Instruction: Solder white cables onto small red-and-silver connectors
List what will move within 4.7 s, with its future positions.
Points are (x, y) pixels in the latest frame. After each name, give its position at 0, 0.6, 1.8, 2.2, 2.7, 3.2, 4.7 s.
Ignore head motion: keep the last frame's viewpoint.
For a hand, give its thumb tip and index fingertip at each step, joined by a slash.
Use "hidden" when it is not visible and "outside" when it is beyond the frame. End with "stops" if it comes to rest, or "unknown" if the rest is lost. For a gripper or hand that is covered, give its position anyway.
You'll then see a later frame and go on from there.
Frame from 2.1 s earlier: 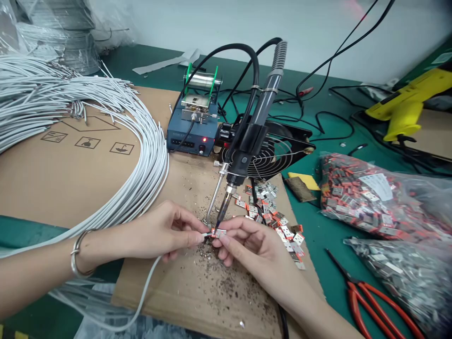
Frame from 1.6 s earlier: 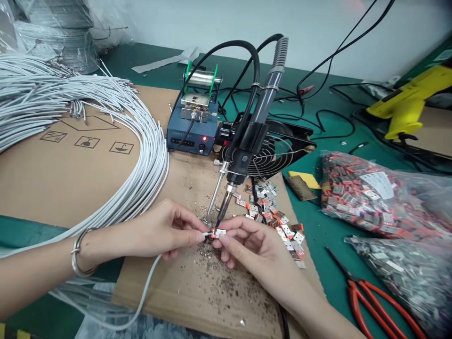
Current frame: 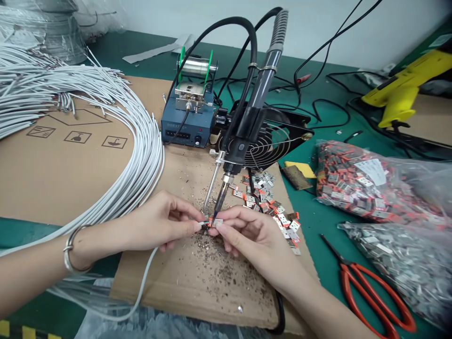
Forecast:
left hand: (203, 226)/(205, 228) (205, 229)/(204, 233) (205, 227)/(206, 233) (204, 229)/(206, 232) (205, 230)/(207, 234) (205, 228)/(204, 232) (207, 231)/(199, 235)

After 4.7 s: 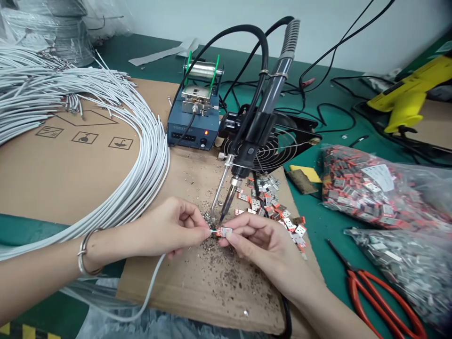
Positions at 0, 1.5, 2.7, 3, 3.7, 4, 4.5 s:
white cable: (154, 276) outside hidden outside outside outside outside
small red-and-silver connector: (225, 233) outside hidden hidden hidden hidden hidden
left hand: (214, 233)/(206, 237) outside unknown
right hand: (221, 234)/(221, 231) outside unknown

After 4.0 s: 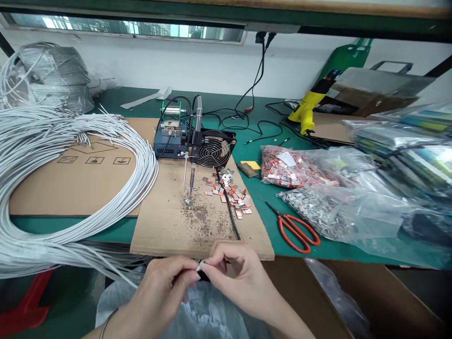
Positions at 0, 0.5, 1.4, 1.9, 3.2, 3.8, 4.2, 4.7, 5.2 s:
white cable: (199, 268) (198, 271) (195, 277) (179, 254) (162, 224) stops
left hand: (197, 269)/(200, 282) (201, 273)/(198, 286) (194, 273)/(190, 298) (184, 255)/(181, 263) (189, 199)/(188, 201) stops
right hand: (202, 264)/(209, 280) (200, 264)/(204, 273) (200, 273)/(200, 281) (222, 227)/(217, 224) (195, 196)/(194, 196) stops

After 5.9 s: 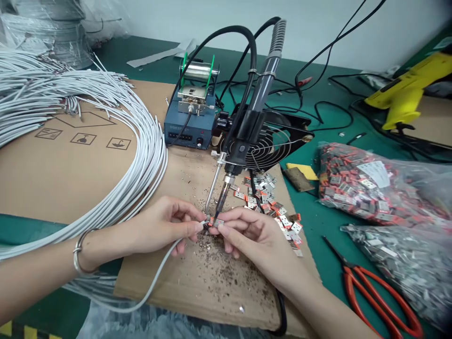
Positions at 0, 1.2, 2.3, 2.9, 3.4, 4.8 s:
white cable: (159, 269) (156, 280) (155, 283) (155, 285) (156, 285) (150, 283)
left hand: (208, 227)/(205, 228) (202, 226)/(201, 233) (199, 227)/(198, 235) (200, 230)/(201, 238) (199, 230)/(199, 237) (199, 228)/(204, 237)

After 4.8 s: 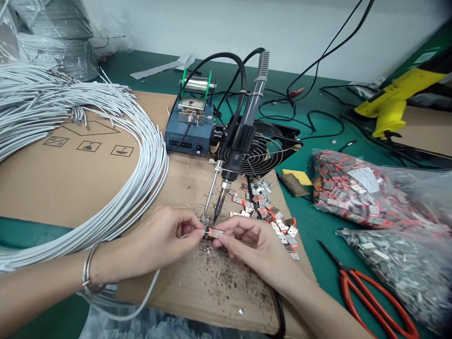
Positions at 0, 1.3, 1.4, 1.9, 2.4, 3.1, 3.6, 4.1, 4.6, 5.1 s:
white cable: (153, 284) (155, 286) (153, 287) (154, 287) (154, 288) outside outside outside outside outside
small red-and-silver connector: (216, 233) (217, 232) (217, 233) (216, 232) (215, 234) outside outside outside outside outside
left hand: (199, 231)/(204, 240) (201, 231)/(204, 239) (200, 232)/(205, 240) (201, 231)/(203, 241) (200, 233)/(203, 241) outside outside outside outside outside
right hand: (215, 238)/(213, 233) (216, 235)/(214, 230) (216, 237)/(214, 230) (215, 237)/(212, 231) (215, 240)/(211, 235) outside outside outside outside outside

